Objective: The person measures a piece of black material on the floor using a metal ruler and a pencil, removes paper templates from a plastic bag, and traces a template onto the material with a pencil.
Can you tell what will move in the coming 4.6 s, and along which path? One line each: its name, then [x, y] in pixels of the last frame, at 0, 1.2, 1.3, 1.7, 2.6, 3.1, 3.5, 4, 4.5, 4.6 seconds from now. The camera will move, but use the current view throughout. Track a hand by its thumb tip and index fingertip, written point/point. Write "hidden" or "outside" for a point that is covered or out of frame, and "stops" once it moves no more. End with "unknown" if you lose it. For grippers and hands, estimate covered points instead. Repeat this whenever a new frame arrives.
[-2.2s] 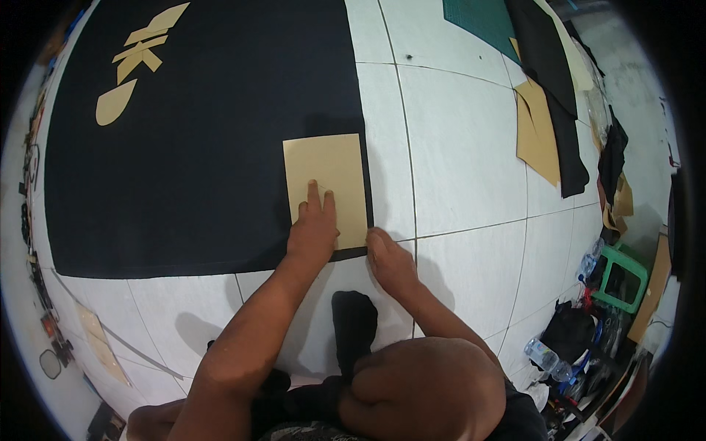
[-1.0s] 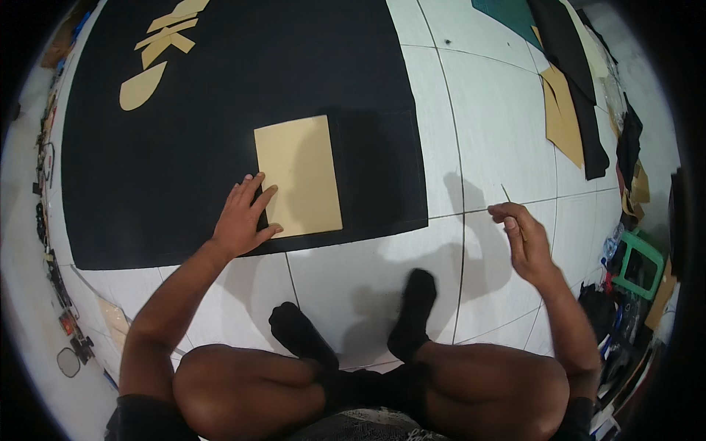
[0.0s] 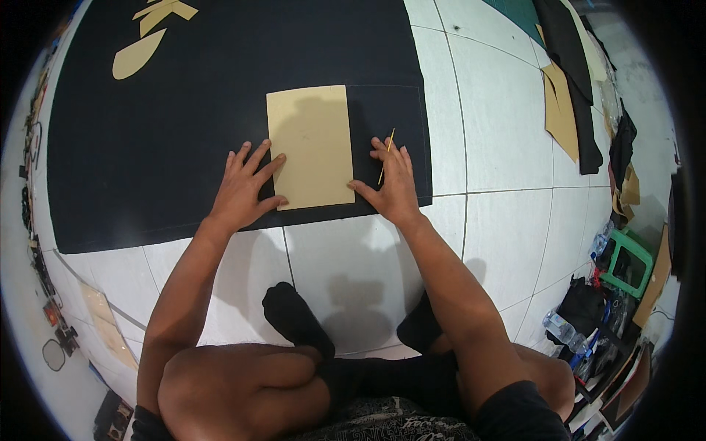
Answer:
thin yellow pencil: [387, 155] [385, 158] [385, 158] [385, 157] [386, 157] [381, 154] [385, 156] [302, 198] [291, 201] [291, 200]
left hand: [285, 200]/[279, 159] [279, 195]/[277, 149] [279, 197]/[277, 150] [276, 197]/[274, 154] [286, 192]/[277, 153] [298, 197]/[289, 168] [344, 230]/[336, 185] [357, 240]/[344, 197] [356, 241]/[338, 203] [356, 242]/[338, 203]
right hand: [353, 185]/[375, 146] [353, 187]/[372, 159] [353, 187]/[371, 159] [351, 187]/[372, 157] [356, 185]/[372, 151] [352, 183]/[368, 148] [357, 184]/[375, 144] [289, 203]/[285, 197] [288, 204]/[288, 204] [289, 205]/[289, 204]

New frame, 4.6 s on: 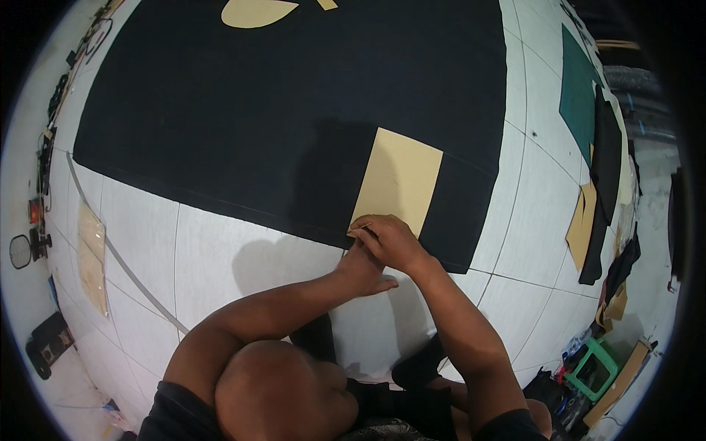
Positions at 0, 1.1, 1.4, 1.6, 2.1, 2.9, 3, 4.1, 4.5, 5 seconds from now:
rectangular tan paper template: [397, 191] [397, 191] [397, 191] [397, 191] [397, 191] [379, 185] [375, 183] [323, 170] stops
thin yellow pencil: [360, 228] [385, 129] [387, 128] [386, 128] [447, 153] hidden hidden [374, 208] stops
left hand: [392, 283]/[389, 244] [394, 284]/[400, 237] [393, 285]/[400, 238] [393, 285]/[399, 238] [394, 283]/[400, 236] [378, 269]/[377, 226] [372, 265]/[371, 223] [318, 224]/[320, 206] stops
right hand: [358, 232]/[354, 230] [386, 125]/[388, 126] [388, 124]/[389, 124] [388, 125]/[389, 124] [440, 149]/[439, 149] [466, 196]/[458, 190] [464, 202]/[456, 195] [363, 226]/[362, 212] [359, 227]/[361, 212] [348, 225]/[362, 205]

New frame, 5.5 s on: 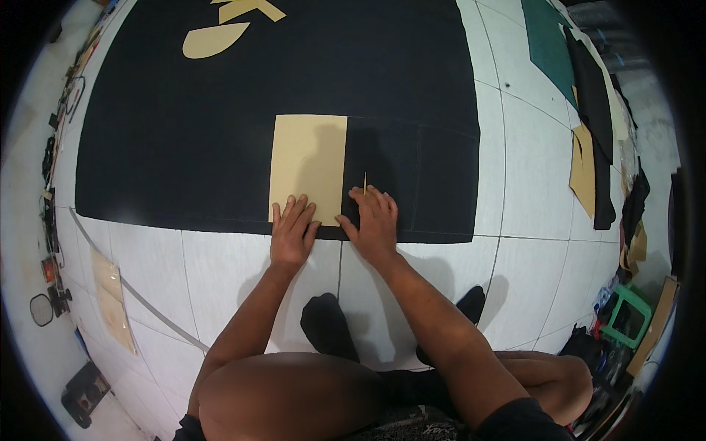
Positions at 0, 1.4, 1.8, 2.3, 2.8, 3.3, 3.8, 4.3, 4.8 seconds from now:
rectangular tan paper template: [308, 169] [305, 170] [305, 171] [301, 167] [290, 167] stops
thin yellow pencil: [365, 189] [370, 185] [370, 185] [324, 195] [276, 206] [276, 206] [280, 154] [286, 106] [289, 107]
right hand: [341, 217]/[354, 192] [347, 217]/[358, 192] [346, 217]/[359, 192] [355, 186]/[358, 170] [272, 214]/[273, 213] [274, 214]/[273, 212] [275, 165]/[277, 164] [283, 106]/[288, 107] [283, 105]/[288, 104]

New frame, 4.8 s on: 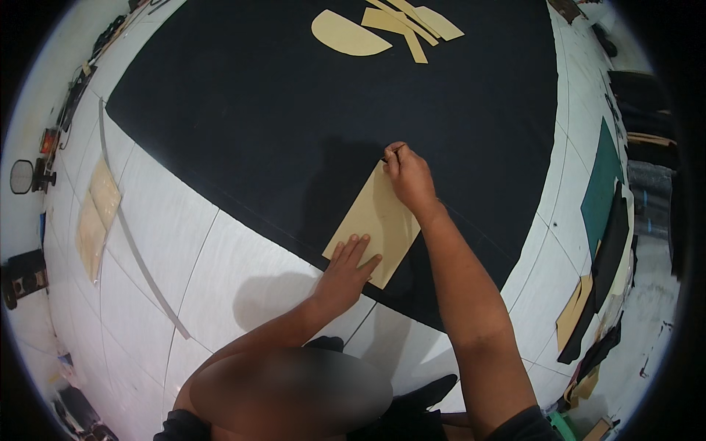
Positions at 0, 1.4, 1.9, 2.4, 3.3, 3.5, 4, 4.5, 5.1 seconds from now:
rectangular tan paper template: [378, 224] [301, 171] [326, 168] [323, 164] [336, 171] [339, 172] [308, 183] [320, 184] [319, 186]
thin yellow pencil: [392, 155] [451, 264] [496, 284] [532, 274] [483, 262] [478, 287] [448, 237] [393, 251] [372, 237]
left hand: [367, 277]/[378, 256] [283, 203]/[280, 173] [310, 188]/[297, 163] [307, 186]/[299, 156] [286, 234]/[298, 205] [312, 254]/[328, 217] [296, 245]/[306, 222] [308, 233]/[318, 218] [307, 240]/[317, 223]
right hand: [389, 152]/[390, 151] [448, 259]/[442, 254] [496, 278]/[490, 272] [532, 265]/[529, 257] [483, 272]/[477, 262] [469, 298]/[467, 288] [436, 239]/[435, 230] [375, 253]/[384, 242] [334, 239]/[369, 223]

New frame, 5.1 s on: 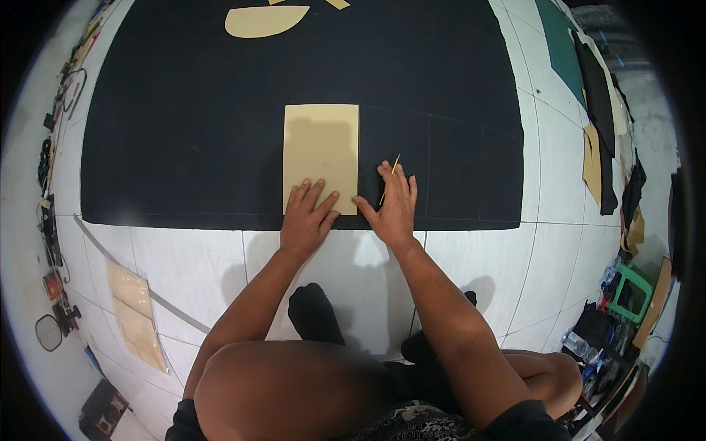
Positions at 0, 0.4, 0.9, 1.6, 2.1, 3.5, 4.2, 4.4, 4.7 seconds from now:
thin yellow pencil: [390, 179] [389, 179] [388, 179] [388, 179] [391, 178] [349, 161] [292, 200] stops

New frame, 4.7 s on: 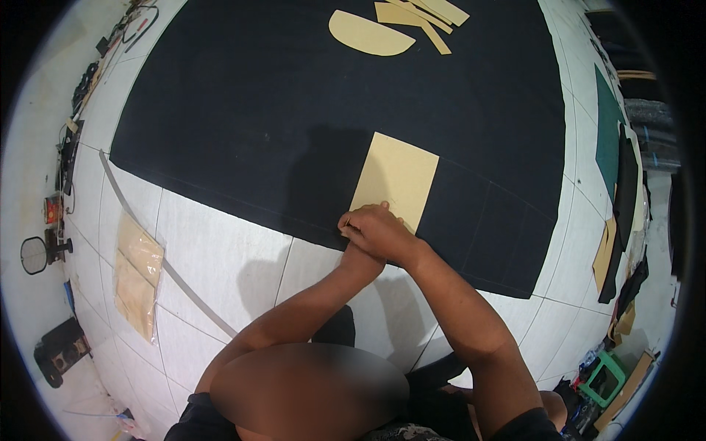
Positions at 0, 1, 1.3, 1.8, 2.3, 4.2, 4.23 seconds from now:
rectangular tan paper template: [390, 192] [390, 192] [390, 192] [390, 192] [390, 192] [326, 172] [326, 172]
thin yellow pencil: [351, 225] [384, 128] [386, 127] [428, 151] [450, 159] [372, 229] [371, 229]
left hand: [387, 240]/[398, 217] [391, 249]/[399, 223] [391, 249]/[399, 222] [390, 251]/[397, 222] [389, 250]/[397, 221] [329, 226]/[322, 203] [329, 226]/[322, 203]
right hand: [346, 231]/[345, 227] [384, 124]/[384, 127] [384, 124]/[384, 126] [430, 149]/[430, 147] [448, 156]/[448, 157] [367, 235]/[361, 223] [365, 236]/[359, 224]

